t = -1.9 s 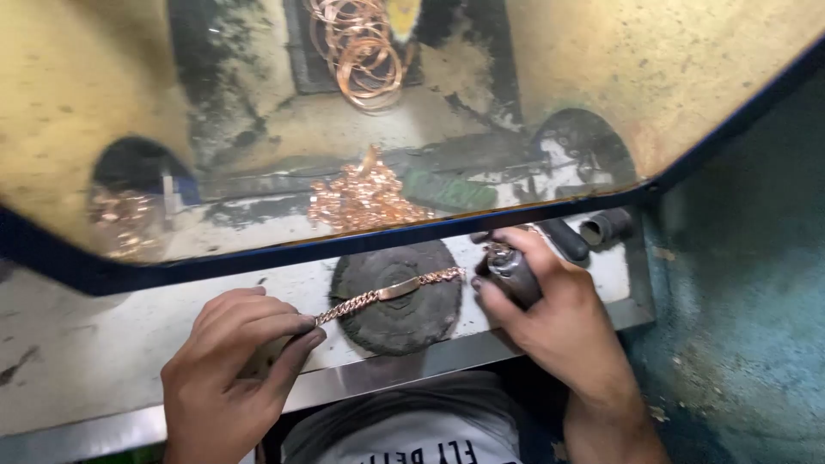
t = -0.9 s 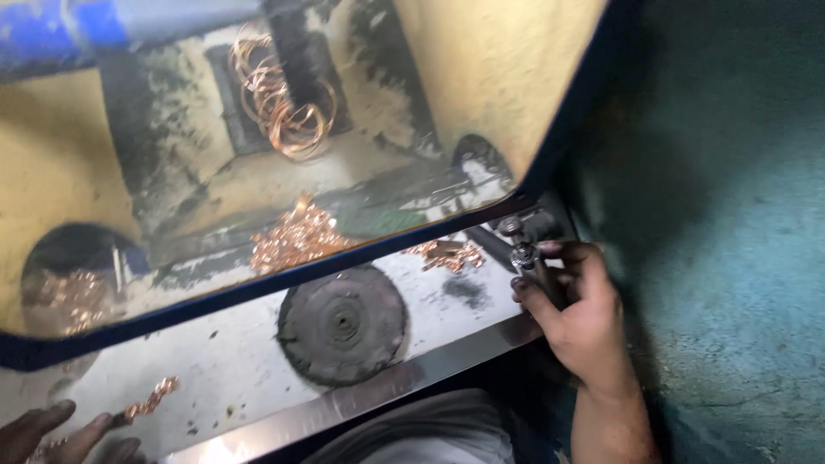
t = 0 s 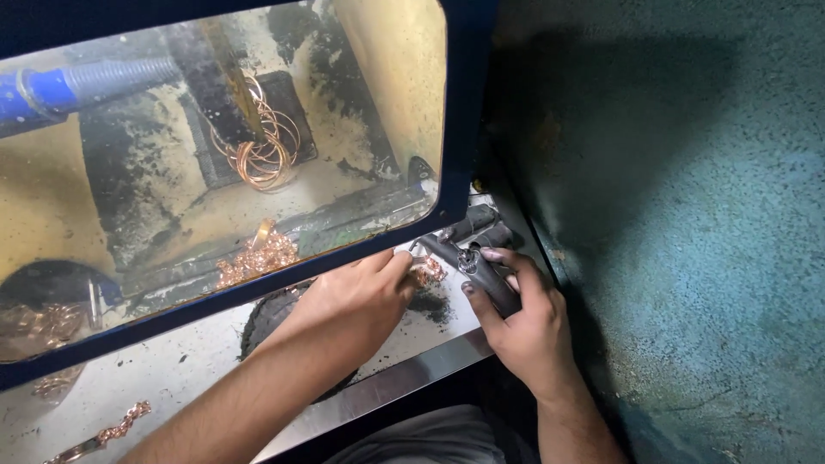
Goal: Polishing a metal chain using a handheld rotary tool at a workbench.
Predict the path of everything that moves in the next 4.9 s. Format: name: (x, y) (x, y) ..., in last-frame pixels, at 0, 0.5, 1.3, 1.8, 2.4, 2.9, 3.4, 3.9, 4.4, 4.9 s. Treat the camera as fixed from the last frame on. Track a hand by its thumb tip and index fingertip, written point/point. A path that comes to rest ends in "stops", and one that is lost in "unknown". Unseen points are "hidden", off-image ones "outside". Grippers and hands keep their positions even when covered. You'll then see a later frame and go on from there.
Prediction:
rose-gold chain bracelet with plate: (416, 268) (419, 268) (363, 334) (328, 358) (332, 370) (321, 372) (307, 383) (310, 371) (298, 375) (321, 368)
gray handheld rotary tool: (487, 280) (485, 281) (484, 281) (421, 350) (398, 356) (385, 362) (385, 346) stops
left hand: (388, 304)/(394, 298) (390, 303)/(392, 318) (351, 339)/(357, 334) (346, 381)/(339, 340) (284, 399)/(292, 399) (290, 408)/(284, 398) (291, 419)/(279, 411) (271, 402)/(291, 366) (283, 392)/(282, 370) (282, 393)/(288, 371)
right hand: (471, 288)/(489, 257) (467, 289)/(490, 257) (467, 290)/(489, 257) (382, 379)/(391, 322) (366, 376)/(365, 360) (355, 367)/(406, 382) (348, 364)/(356, 349) stops

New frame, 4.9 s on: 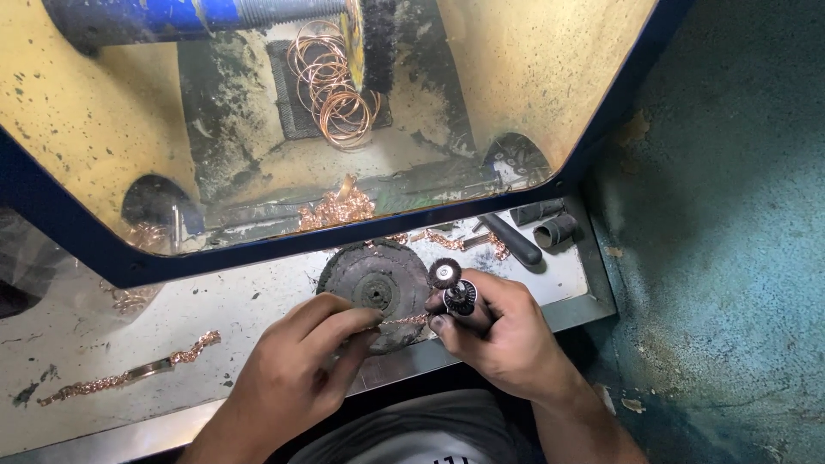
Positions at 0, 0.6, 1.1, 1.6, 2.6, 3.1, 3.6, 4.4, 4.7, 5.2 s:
rose-gold chain bracelet with plate: (389, 322) (379, 311) (400, 301) (401, 303) (402, 303) (406, 298) (408, 296) hidden hidden hidden
gray handheld rotary tool: (467, 305) (443, 298) (473, 283) (469, 244) (480, 247) (481, 300) (467, 307) stops
left hand: (369, 335)/(379, 315) (369, 328)/(363, 309) (391, 318)/(387, 302) (414, 269)/(405, 223) (410, 317)/(399, 291) (388, 307)/(395, 292) (396, 303)/(398, 292) stops
right hand: (434, 317)/(434, 312) (425, 313)/(440, 302) (455, 295)/(479, 262) (454, 253)/(472, 226) (473, 263)/(481, 226) (465, 313)/(479, 285) (452, 318)/(464, 294) stops

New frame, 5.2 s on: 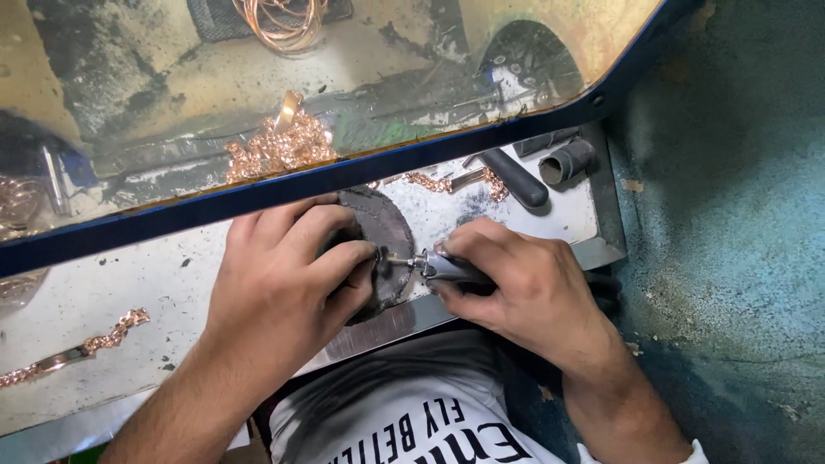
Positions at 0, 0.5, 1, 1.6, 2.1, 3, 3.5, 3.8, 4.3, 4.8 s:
gray handheld rotary tool: (455, 269) (460, 270) (461, 270) (462, 262) (455, 265) (474, 253) (470, 259) (460, 266) (466, 266) (468, 265)

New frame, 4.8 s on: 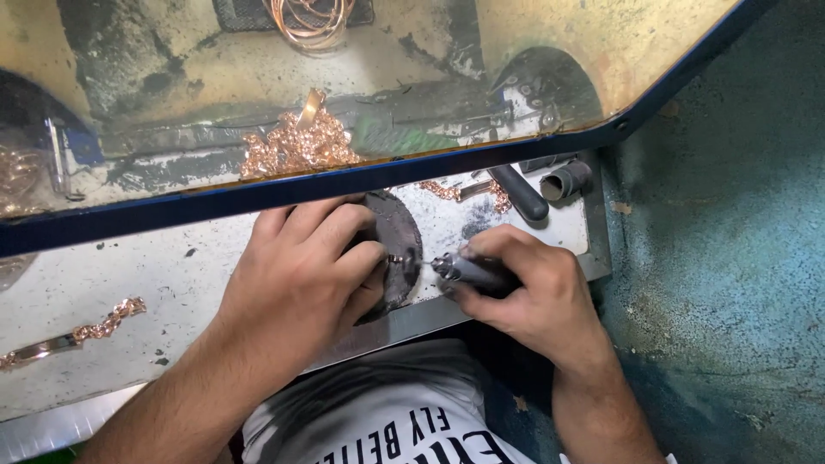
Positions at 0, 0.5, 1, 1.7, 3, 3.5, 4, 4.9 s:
rose-gold chain bracelet with plate: (393, 259) hidden hidden (327, 291) (390, 273) (387, 291) (385, 285) (386, 281)
gray handheld rotary tool: (474, 272) (472, 273) (469, 271) (484, 263) (490, 256) (494, 225) (469, 191) (464, 278)
left hand: (373, 268)/(366, 262) (378, 283)/(383, 255) (375, 268)/(384, 255) (330, 331)/(310, 295) (369, 336)/(359, 295) (401, 358)/(378, 310) (395, 321)/(391, 255) (389, 311)/(389, 244)
right hand: (449, 289)/(471, 258) (448, 288)/(466, 258) (442, 282)/(463, 253) (463, 277)/(486, 248) (467, 267)/(488, 236) (477, 235)/(500, 206) (456, 202)/(481, 180) (444, 293)/(454, 257)

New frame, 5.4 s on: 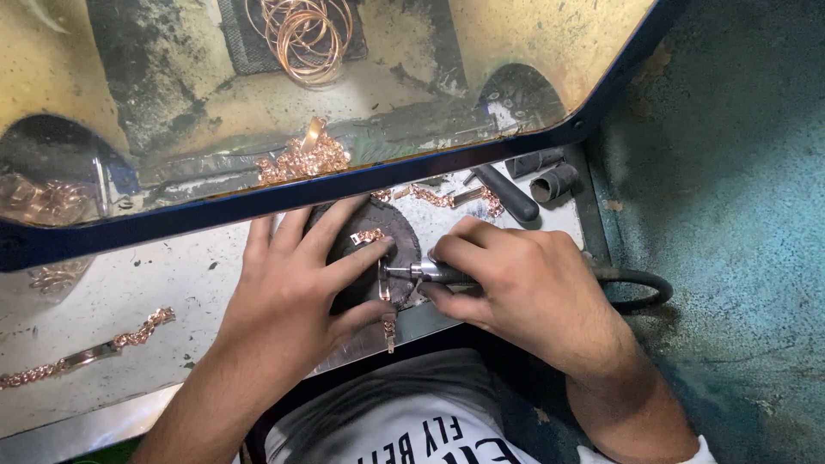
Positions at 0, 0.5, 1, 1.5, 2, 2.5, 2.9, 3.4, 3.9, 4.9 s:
rose-gold chain bracelet with plate: (384, 282) (385, 280) (383, 282) (384, 281) (383, 280) (385, 279) (384, 280) (381, 285) (392, 332) (375, 291)
gray handheld rotary tool: (449, 272) (453, 291) (451, 280) (450, 270) (450, 283) (446, 271) (452, 289) (478, 270) (500, 265) (496, 262)
left hand: (386, 315)/(384, 244) (379, 317)/(386, 244) (382, 319)/(388, 245) (386, 317)/(384, 243) (382, 317)/(385, 243) (379, 317)/(386, 241) (383, 318)/(385, 242) (379, 323)/(387, 254) (375, 342)/(380, 329) (373, 334)/(366, 322)
right hand: (431, 292)/(447, 261) (435, 307)/(455, 276) (429, 296)/(444, 262) (429, 287)/(443, 253) (434, 302)/(445, 265) (434, 293)/(449, 257) (431, 310)/(445, 272) (454, 289)/(463, 255) (483, 274)/(495, 247) (477, 276)/(486, 246)

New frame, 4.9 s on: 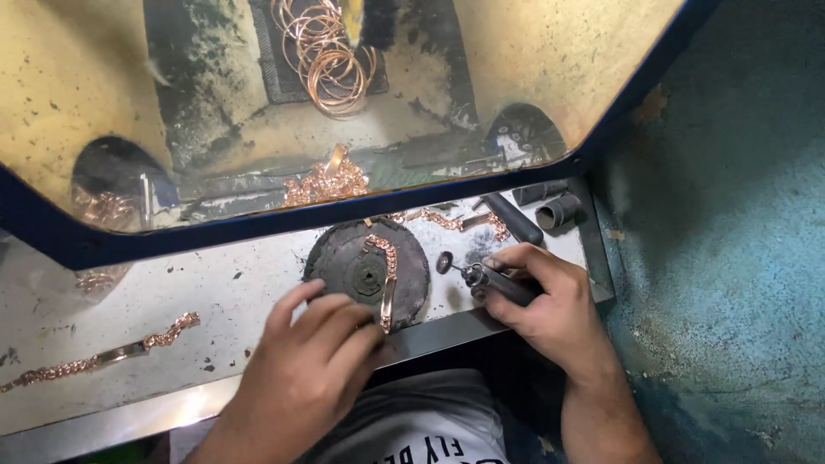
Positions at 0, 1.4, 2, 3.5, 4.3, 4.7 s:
gray handheld rotary tool: (503, 282) (456, 303) (455, 296) (459, 300) (459, 316) (461, 310)
left hand: (384, 343)/(378, 331) (398, 344)/(399, 270) stops
right hand: (484, 294)/(493, 266) (441, 317)/(454, 287) (443, 314)/(454, 283) (441, 313)/(457, 285) (446, 332)/(456, 301) (449, 324)/(457, 292)

